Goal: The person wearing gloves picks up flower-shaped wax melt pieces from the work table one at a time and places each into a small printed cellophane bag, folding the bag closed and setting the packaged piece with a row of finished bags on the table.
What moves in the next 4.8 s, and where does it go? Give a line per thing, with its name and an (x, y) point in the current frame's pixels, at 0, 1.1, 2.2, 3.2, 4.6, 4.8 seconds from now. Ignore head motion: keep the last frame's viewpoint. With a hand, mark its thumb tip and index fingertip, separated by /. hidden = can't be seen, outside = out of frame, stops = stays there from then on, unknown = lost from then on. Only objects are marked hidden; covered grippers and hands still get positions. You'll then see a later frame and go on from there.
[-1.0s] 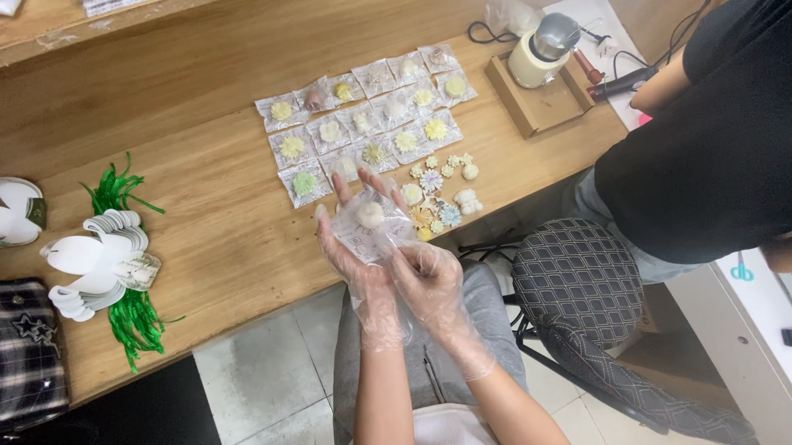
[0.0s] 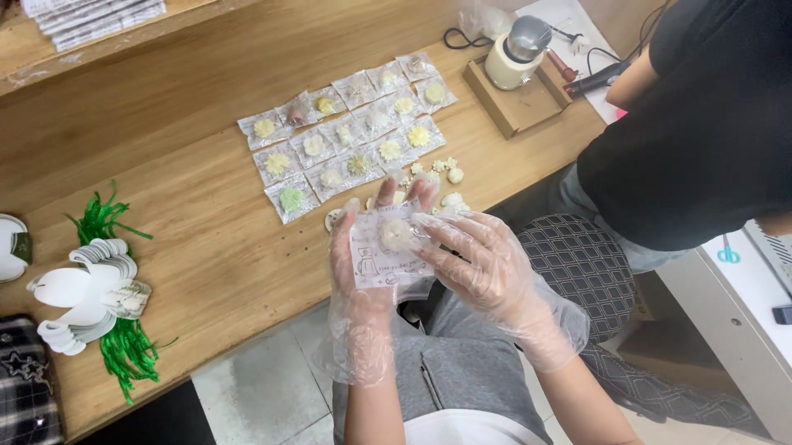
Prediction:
printed cellophane bag with white flower wax melt: (390, 246) (435, 247) (451, 252) (441, 255) (442, 219) (449, 227)
left hand: (349, 206)/(390, 183) (423, 229)/(431, 213) (409, 233)/(421, 223) (426, 241)/(434, 233) (415, 222)/(424, 209) (422, 229)/(431, 217)
right hand: (434, 266)/(420, 245) (458, 232)/(450, 233) (482, 230)/(470, 228) (453, 233)/(451, 219) (472, 191)/(462, 212) (472, 196)/(466, 215)

